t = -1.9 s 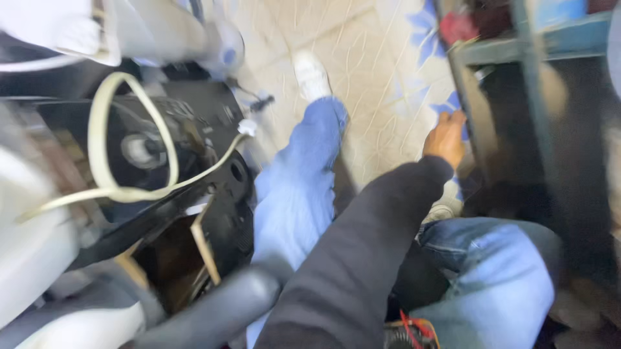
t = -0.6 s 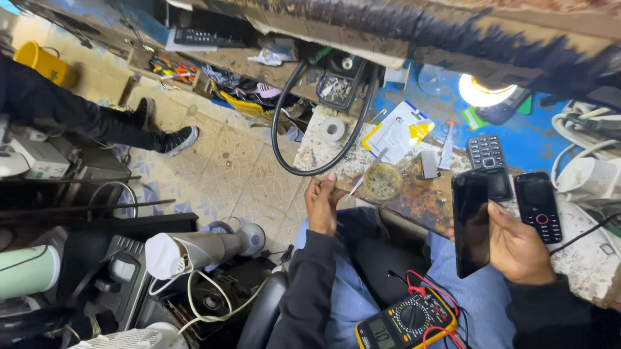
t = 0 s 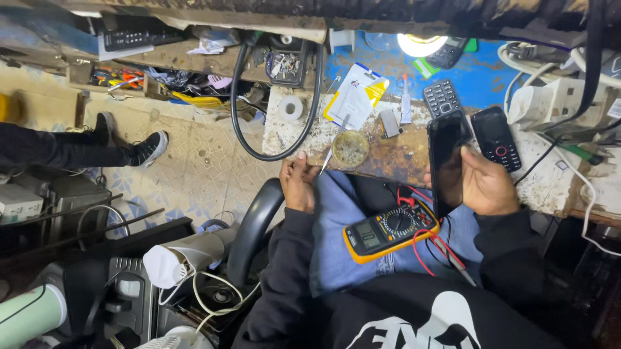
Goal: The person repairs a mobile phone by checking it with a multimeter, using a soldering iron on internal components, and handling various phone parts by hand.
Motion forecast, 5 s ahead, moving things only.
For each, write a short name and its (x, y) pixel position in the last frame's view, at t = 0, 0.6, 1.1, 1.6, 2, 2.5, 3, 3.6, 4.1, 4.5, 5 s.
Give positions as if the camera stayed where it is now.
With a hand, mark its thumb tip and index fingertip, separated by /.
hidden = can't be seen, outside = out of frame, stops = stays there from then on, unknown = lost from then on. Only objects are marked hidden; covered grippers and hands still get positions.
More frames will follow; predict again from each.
black smartphone: (446, 165) (440, 138) (439, 138) (435, 136) (434, 137) (432, 136) (431, 139) (433, 135) (432, 136) (435, 137) (440, 147)
yellow and black multimeter: (390, 231) (390, 231) (377, 178) (391, 206) (389, 200) stops
left hand: (303, 153)/(298, 168) (285, 127)/(281, 128) (364, 169)/(365, 161) (370, 202)/(379, 191) (335, 158)/(340, 154) (333, 159)/(339, 155) (334, 155)/(341, 152) (391, 189)/(389, 191) (404, 202)/(405, 196) (390, 190)/(397, 183) (363, 179)/(363, 182)
right hand: (467, 149)/(439, 150) (459, 121)/(436, 121) (461, 121)/(446, 121) (454, 120)/(433, 112) (454, 122)/(435, 117) (452, 121)/(427, 115) (451, 123)/(430, 119) (456, 120)/(437, 113) (452, 121)/(435, 117) (456, 120)/(434, 119) (461, 131)/(434, 130)

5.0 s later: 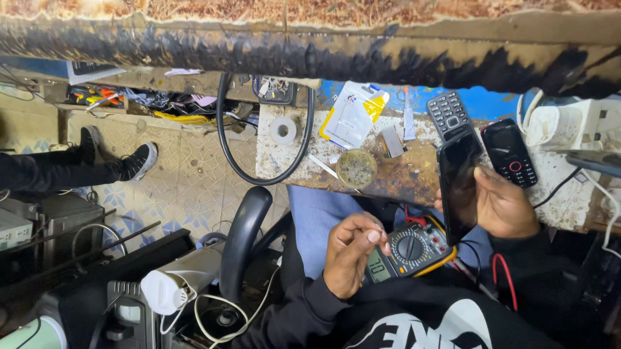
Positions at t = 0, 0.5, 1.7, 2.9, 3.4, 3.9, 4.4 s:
black smartphone: (458, 190) (455, 183) (458, 174) (421, 148) (401, 158) (400, 158) (394, 156)
left hand: (378, 232)/(378, 234) (379, 243)/(379, 245) (405, 179)/(410, 172) (359, 144)/(371, 122) (371, 164)/(379, 154) (362, 161)/(370, 155) (350, 160)/(361, 152)
right hand: (479, 173)/(450, 172) (478, 162)/(448, 161) (479, 161)/(461, 160) (453, 150)/(436, 135) (415, 164)/(401, 153) (418, 170)/(411, 151) (408, 167)/(401, 151)

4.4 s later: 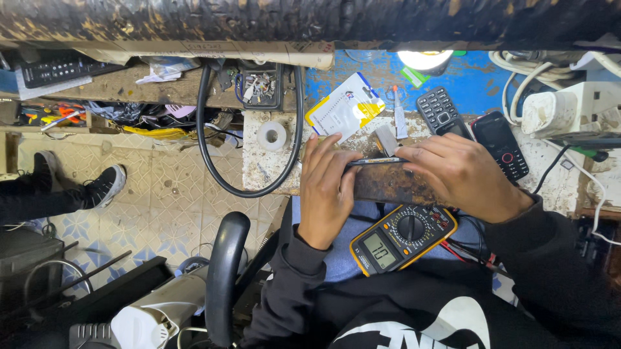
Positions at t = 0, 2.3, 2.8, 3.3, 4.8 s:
soldering iron: hidden hidden hidden (561, 271) (500, 190)
left hand: (347, 168)/(359, 159) (318, 181)/(319, 168) (344, 178)/(348, 167) (373, 167)/(371, 154) (376, 170)/(378, 164)

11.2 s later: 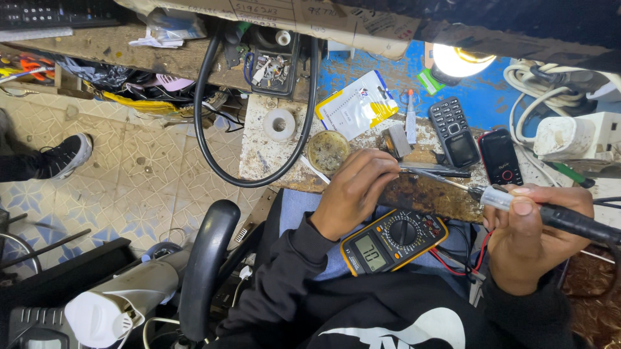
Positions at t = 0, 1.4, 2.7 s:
soldering iron: (515, 206) (514, 202) outside
left hand: (394, 174)/(397, 171) (395, 173)/(396, 168) (412, 177)/(408, 167)
right hand: (523, 203)/(538, 199) (516, 203)/(530, 194) outside

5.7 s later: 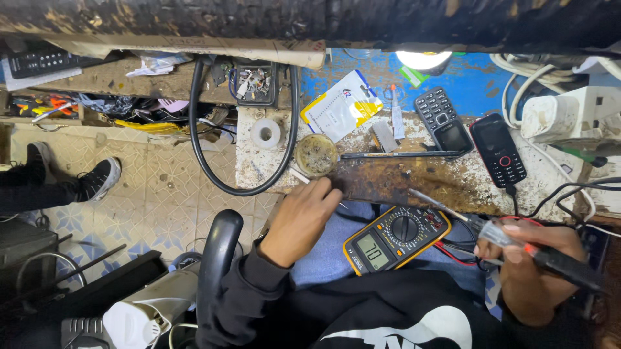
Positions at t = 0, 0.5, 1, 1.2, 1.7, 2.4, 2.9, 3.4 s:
soldering iron: (509, 242) (515, 237) (534, 238) (537, 238) stops
metal tweezers: (312, 184) (367, 214) (408, 290) (410, 288) (365, 208) (360, 199) stops
left hand: (321, 207)/(331, 204) (374, 210)/(373, 201) (407, 308)/(417, 306) (403, 306)/(410, 302) (375, 217)/(385, 205) (366, 200)/(374, 192) stops
right hand: (521, 238)/(504, 227) (518, 240)/(519, 228) (542, 246)/(540, 231) (547, 247)/(546, 233) (550, 250)/(551, 232) (549, 248)/(543, 231) stops

